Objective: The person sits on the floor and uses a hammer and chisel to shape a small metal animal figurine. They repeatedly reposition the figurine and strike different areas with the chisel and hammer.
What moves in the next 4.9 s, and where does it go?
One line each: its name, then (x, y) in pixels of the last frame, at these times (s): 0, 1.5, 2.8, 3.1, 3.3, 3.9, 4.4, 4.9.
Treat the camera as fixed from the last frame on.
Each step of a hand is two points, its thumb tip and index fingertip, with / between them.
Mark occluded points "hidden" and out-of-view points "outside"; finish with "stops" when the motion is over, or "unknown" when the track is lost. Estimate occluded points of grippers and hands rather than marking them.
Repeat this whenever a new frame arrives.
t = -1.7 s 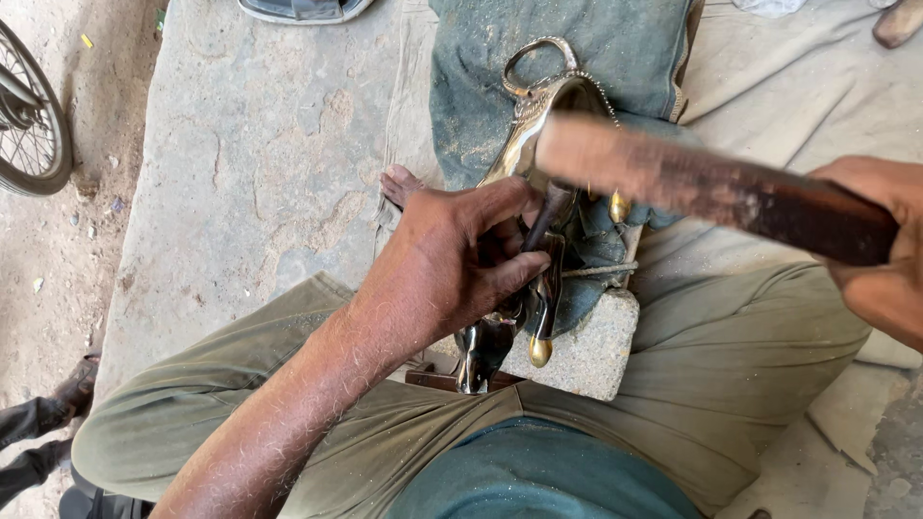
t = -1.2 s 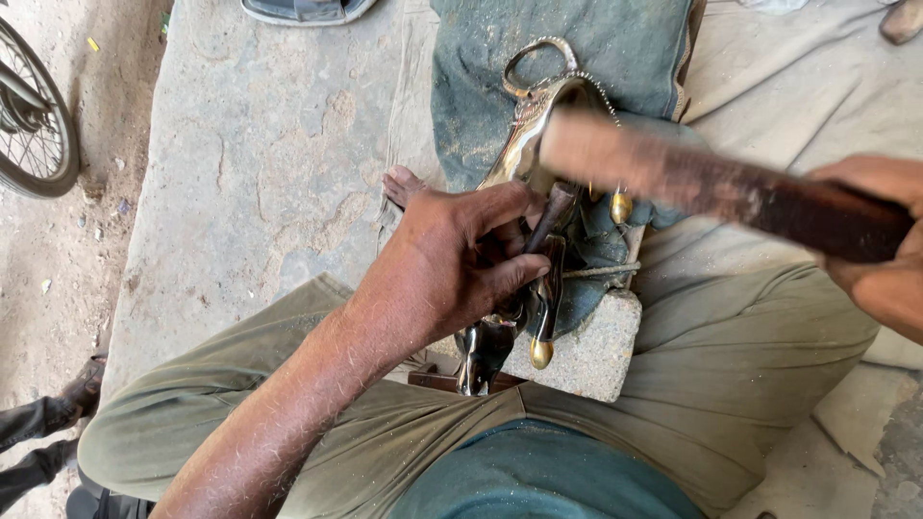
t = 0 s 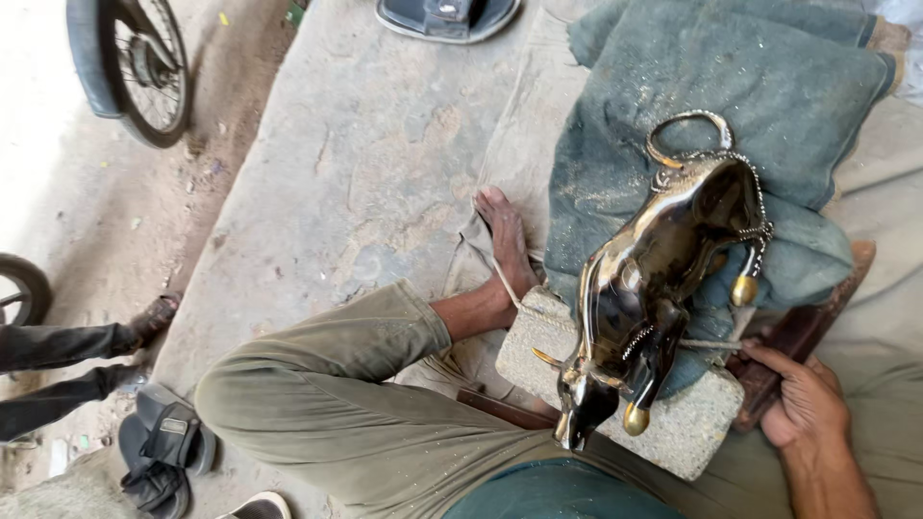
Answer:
dark wooden mallet stick: (798, 334) (769, 344) (783, 352) (774, 341) (757, 345) (776, 344) (757, 338) (763, 334)
small steel chisel: hidden (122, 206) (515, 261) (314, 167) (324, 182) (351, 222) outside (248, 286)
left hand: (207, 196)/(206, 181) (157, 184)/(154, 191) (519, 295)/(538, 255) (334, 179)/(333, 169) (138, 271)/(213, 277) (341, 249)/(337, 224) (18, 228)/outside (159, 367)/(100, 332)
right hand: (751, 342)/(761, 329) (739, 328)/(737, 323) (749, 338)/(746, 337) (746, 324)/(744, 319) (722, 304)/(721, 299) (748, 331)/(746, 326) (726, 320)/(717, 317) (716, 328)/(708, 321)

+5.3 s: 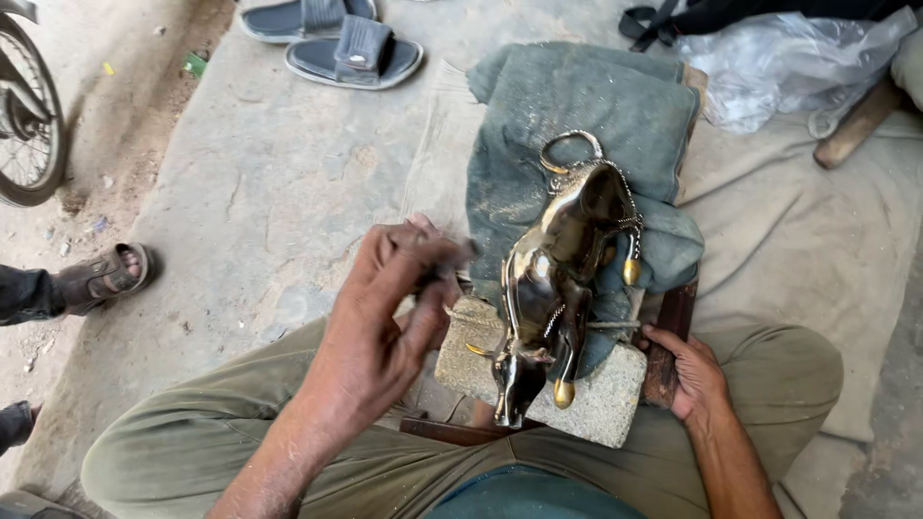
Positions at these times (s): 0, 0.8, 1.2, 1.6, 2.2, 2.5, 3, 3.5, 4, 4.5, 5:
dark wooden mallet stick: (672, 326) (834, 349) (805, 214) (738, 310) (742, 312) (888, 312) (891, 359) (886, 317) (912, 362) (913, 360) (836, 333)
small steel chisel: (437, 268) (590, 270) (601, 272) (596, 285) (599, 288) (611, 287) (614, 292) (615, 298) (614, 301) (617, 308) (617, 311)
left hand: (437, 290)/(450, 257) (592, 301)/(587, 265) (602, 303)/(607, 246) (597, 307)/(607, 259) (603, 309)/(610, 261) (606, 313)/(619, 265) (607, 313)/(619, 270) (611, 320)/(624, 277) (609, 325)/(620, 283) (612, 331)/(624, 287) (620, 335)/(626, 300)
right hand: (647, 325)/(647, 323) (779, 370)/(809, 319) (768, 358)/(795, 330) (766, 351)/(806, 313) (781, 349)/(814, 337) (789, 357)/(819, 355) (810, 364)/(836, 359) (789, 355)/(832, 358) (809, 361)/(852, 357) (815, 375)/(855, 368) (809, 384)/(847, 379)

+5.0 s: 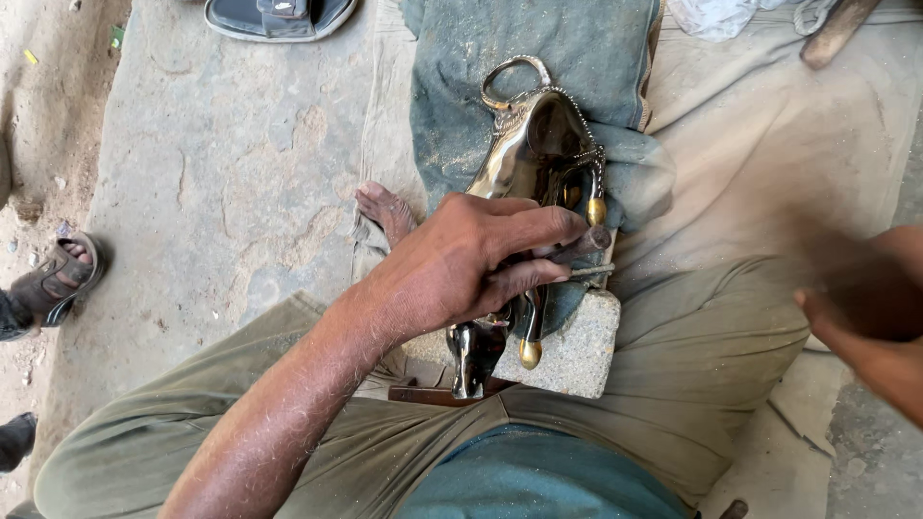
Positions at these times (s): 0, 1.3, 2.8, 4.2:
dark wooden mallet stick: (822, 245) (744, 277) (804, 252) (784, 278)
small steel chisel: (567, 251) (567, 258) (580, 265) (582, 281)
left hand: (571, 277)/(577, 238) (569, 289)/(573, 243) (578, 299)/(586, 251) (575, 310)/(580, 268)
right hand: (794, 302)/(834, 292) (786, 309)/(813, 313) (801, 328)/(829, 325) (819, 345)/(838, 343)

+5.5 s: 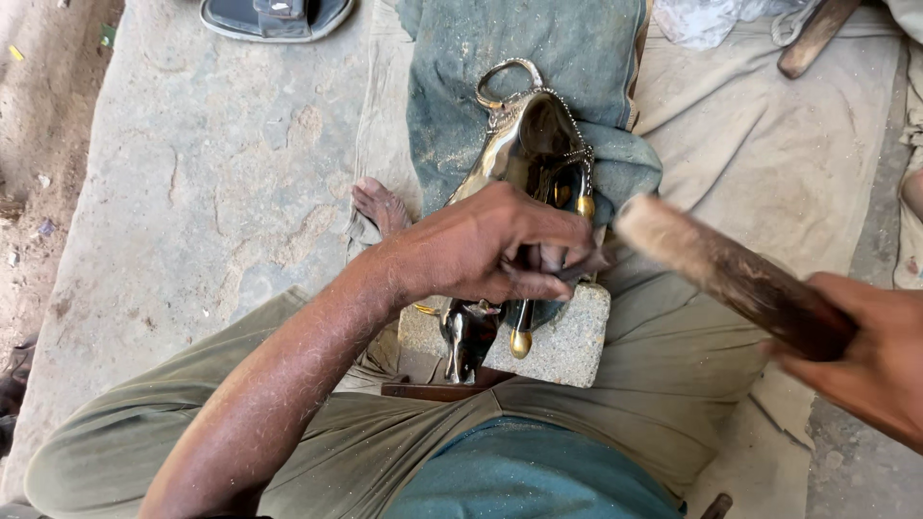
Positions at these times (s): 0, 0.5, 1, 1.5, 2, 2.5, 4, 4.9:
dark wooden mallet stick: (736, 278) (628, 277) (626, 276) (654, 271) (716, 180) (538, 148) (605, 157) (658, 87)
small steel chisel: (573, 270) (417, 351) (412, 300) (415, 199) (422, 205) (448, 205) (460, 188) (468, 189)
shiny brass bull figurine: (509, 202) (502, 200) (504, 208) (510, 181) stops
left hand: (570, 294)/(570, 261) (475, 345)/(442, 320) (445, 302)/(419, 291) (435, 233)/(425, 224) (447, 227)/(428, 211) (470, 229)/(441, 198) (481, 217)/(453, 183) (488, 215)/(459, 182)
right hand: (767, 342)/(783, 307) (603, 273)/(598, 268) (610, 261)/(610, 269) (630, 268)/(634, 270) (667, 238)/(683, 192) (633, 124)/(594, 99) (698, 179)/(685, 161) (715, 200)/(680, 167)

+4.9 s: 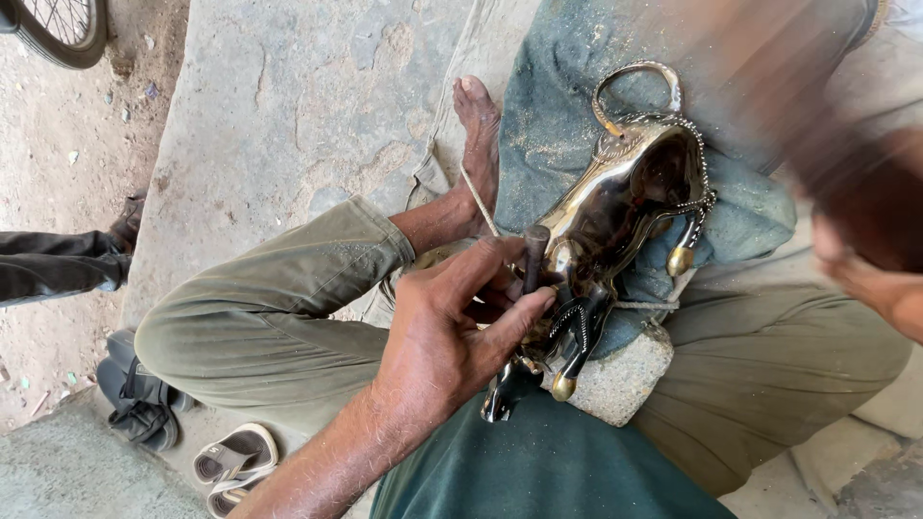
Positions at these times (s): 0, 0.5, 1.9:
dark wooden mallet stick: (815, 123) (720, 224) outside
left hand: (545, 303)/(525, 252) (552, 305)/(534, 253) (528, 317)/(522, 280)
right hand: (827, 279)/(800, 228) (818, 277)/(805, 225) (840, 255)/(894, 166)

